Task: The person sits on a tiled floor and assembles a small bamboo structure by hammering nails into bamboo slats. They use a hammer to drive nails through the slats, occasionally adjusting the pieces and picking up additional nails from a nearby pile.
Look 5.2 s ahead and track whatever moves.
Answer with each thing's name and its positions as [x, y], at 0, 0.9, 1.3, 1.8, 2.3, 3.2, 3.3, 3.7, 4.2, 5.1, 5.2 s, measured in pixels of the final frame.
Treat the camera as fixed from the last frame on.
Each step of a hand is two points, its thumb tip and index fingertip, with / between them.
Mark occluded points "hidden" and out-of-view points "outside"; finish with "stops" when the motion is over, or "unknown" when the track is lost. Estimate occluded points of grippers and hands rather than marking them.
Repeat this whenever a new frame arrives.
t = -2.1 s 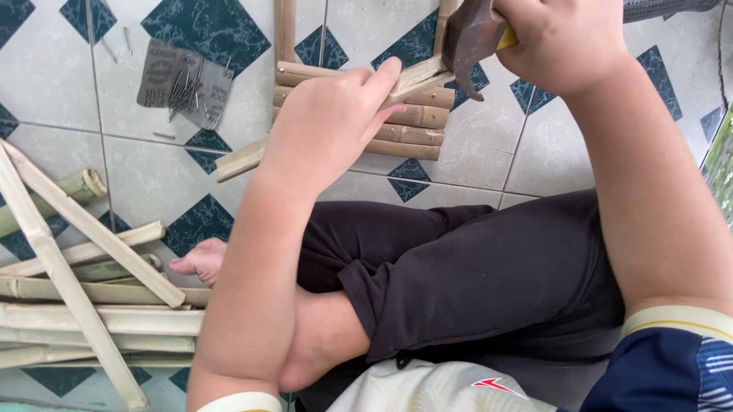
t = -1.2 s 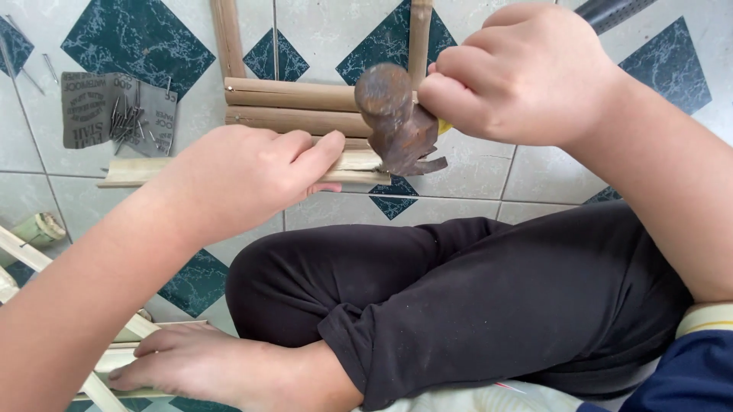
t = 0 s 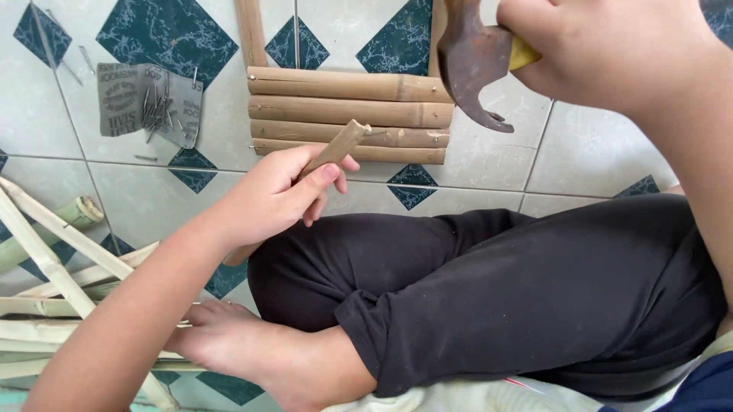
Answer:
claw hammer with yellow and black handle: [525, 50] [489, 45] [480, 45] [454, 51] [469, 60] outside outside outside [612, 19] stops
short brown bamboo slat: [300, 185] [327, 167] [335, 179] [318, 132] [290, 162] [245, 134] [243, 124] [275, 146] [218, 126] [79, 261] [62, 260]
small steel nail: [376, 133] [403, 100] [418, 121] [372, 78] hidden hidden hidden hidden hidden hidden [313, 64]
left hand: [332, 173]/[351, 172] [355, 158]/[347, 130] [361, 172]/[354, 141] [339, 124]/[326, 105] [343, 130]/[325, 123] [283, 116]/[288, 124] [278, 101]/[293, 103] [275, 87]/[309, 101] [183, 71]/[256, 82] outside outside
right hand: [536, 33]/[539, 20] [481, 44]/[491, 24] [470, 51]/[466, 6] [448, 39]/[457, 8] [484, 43]/[490, 31] [528, 6]/outside outside outside [438, 175]/[432, 165] [360, 131]/[317, 90] [328, 69]/[292, 39]

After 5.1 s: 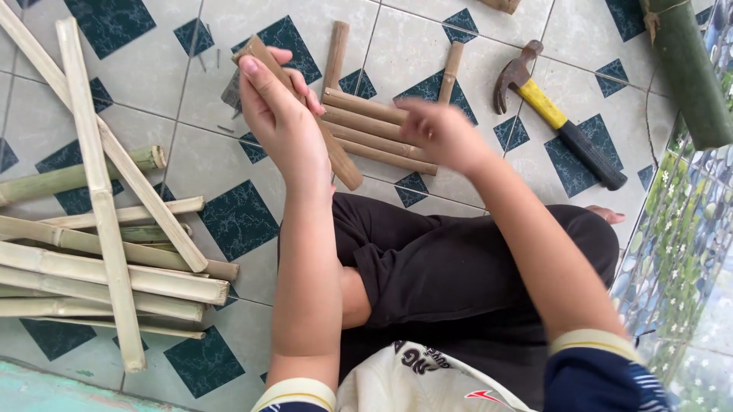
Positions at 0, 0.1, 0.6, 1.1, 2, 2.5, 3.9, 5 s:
short brown bamboo slat: [305, 117] [306, 107] [322, 76] [317, 77] [365, 132] [373, 141] [353, 134] [353, 134]
small steel nail: hidden [413, 80] [439, 89] [418, 92] [406, 97] [399, 91] [398, 94] hidden
left hand: [249, 70]/[292, 61] [255, 64]/[298, 56] [298, 49]/[334, 52] [288, 40]/[328, 45] [338, 85]/[338, 82] [353, 102]/[350, 87] [393, 99]/[396, 104] [321, 68]/[326, 65]
right hand: [409, 135]/[393, 103] [420, 85]/[408, 65] [442, 77]/[439, 69] [429, 86]/[414, 73] [418, 90]/[417, 82] [410, 94]/[409, 85] [406, 93]/[406, 85] [384, 98]/[385, 84]

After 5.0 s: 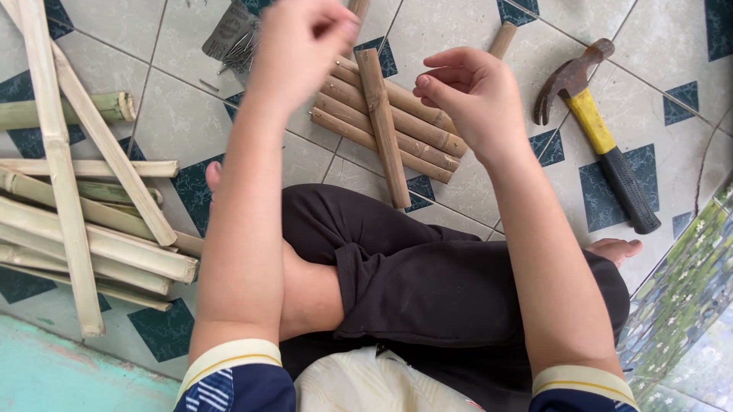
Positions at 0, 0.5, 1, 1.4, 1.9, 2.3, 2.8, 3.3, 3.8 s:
short brown bamboo slat: [384, 128] [384, 128] [384, 128] [384, 128] [384, 128] [376, 128] [377, 102] [382, 78] [380, 79]
left hand: [352, 27]/[358, 25] [214, 58]/[217, 54] [244, 137]/[247, 133] [263, 153]/[255, 152] [255, 141]/[251, 144] [257, 126]/[259, 117] [262, 118]/[265, 111] [280, 115]/[272, 101] [302, 95]/[299, 100]
right hand: [423, 82]/[426, 65] [416, 96]/[422, 84] [412, 111]/[417, 100] [406, 124]/[411, 110] [405, 123]/[408, 106] [379, 148]/[370, 129] [400, 132]/[394, 94] [409, 83]/[402, 58] [408, 96]/[396, 67]

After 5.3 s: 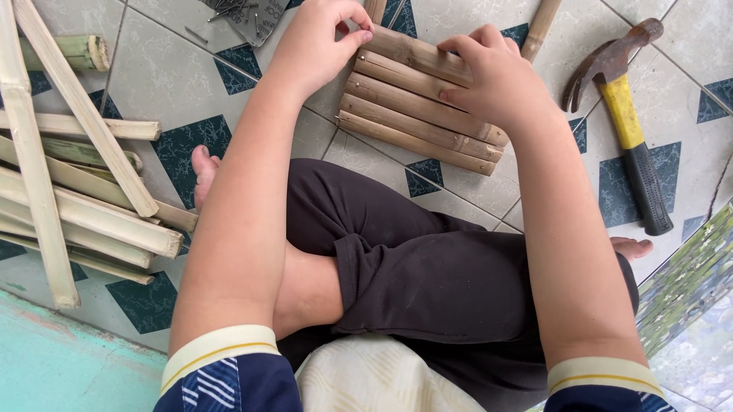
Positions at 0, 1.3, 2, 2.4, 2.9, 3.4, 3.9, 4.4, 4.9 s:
claw hammer with yellow and black handle: [623, 118] [623, 118] [623, 118] [623, 118] [623, 118] [623, 118] [623, 118] [616, 124] [627, 82]
left hand: [367, 34]/[369, 32] [355, 27]/[363, 27] [360, 33]/[357, 24] [364, 35]/[365, 25] [365, 38]/[369, 33] [360, 45]/[367, 31] [378, 49]/[369, 34] [372, 43]/[360, 49] [372, 43]/[358, 51]
right hand: [447, 97]/[445, 47] [447, 98]/[445, 46] [446, 76]/[443, 50] [448, 77]/[446, 48] [447, 76]/[445, 48] [452, 78]/[447, 49] [445, 88]/[445, 46] [590, 142]/[632, 116] [611, 71]/[618, 83]

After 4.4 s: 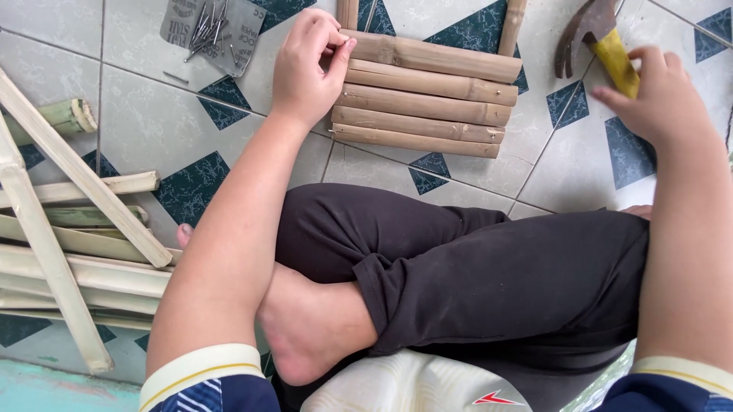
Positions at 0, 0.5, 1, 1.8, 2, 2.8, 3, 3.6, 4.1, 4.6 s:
claw hammer with yellow and black handle: [622, 69] [629, 23] [415, 71] [410, 71] [415, 73] [412, 74] [415, 68] [407, 60] [412, 54] [408, 66]
left hand: [349, 41]/[337, 50] [349, 41]/[336, 53] [345, 52]/[332, 52] [346, 54]/[341, 48] [370, 59]/[344, 38] [357, 58]/[344, 39] [359, 54]/[340, 40] [361, 50]/[344, 34] [345, 46]/[343, 33] [352, 56]/[338, 25]
right hand: [597, 93]/[638, 56] [609, 15]/[618, 26] [409, 78]/[432, 63] [407, 81]/[432, 69] [409, 76]/[429, 64] [404, 81]/[426, 65] [411, 75]/[426, 51] [405, 72]/[422, 70] [411, 67]/[424, 61] [403, 70]/[427, 60]

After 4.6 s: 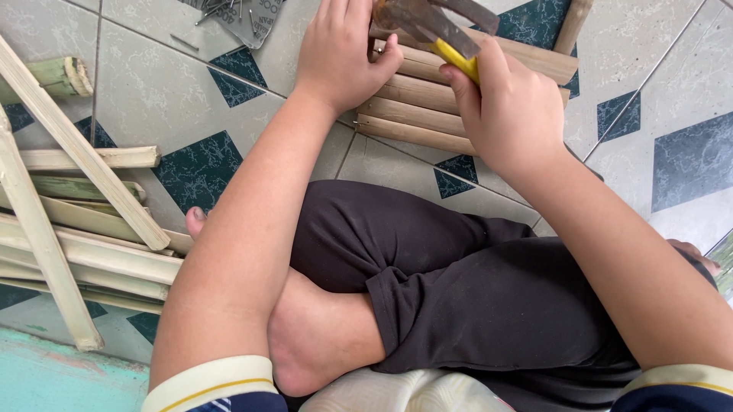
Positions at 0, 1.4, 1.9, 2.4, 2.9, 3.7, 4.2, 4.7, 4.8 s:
claw hammer with yellow and black handle: [464, 64] [455, 62] [470, 43] [458, 53] [462, 48] [527, 29] [587, 40] [656, 30] [664, 20]
short brown bamboo slat: [486, 49] [482, 51] [484, 50] [485, 51] [487, 47] [467, 43] [465, 52] [473, 56] [473, 56]
left hand: [389, 34]/outside [376, 36]/[380, 1] [376, 34]/outside [378, 32]/outside [375, 31]/outside [374, 34]/[382, 6] [377, 40]/[386, 15] [383, 49]/[380, 17] [359, 59]/[364, 4]
right hand: [449, 63]/[481, 56] [443, 75]/[452, 89] [462, 56]/[461, 85] [447, 67]/[453, 89] [453, 63]/[455, 88] [517, 32]/[508, 63] [599, 0]/[571, 41] outside/[637, 24] outside/[630, 27]

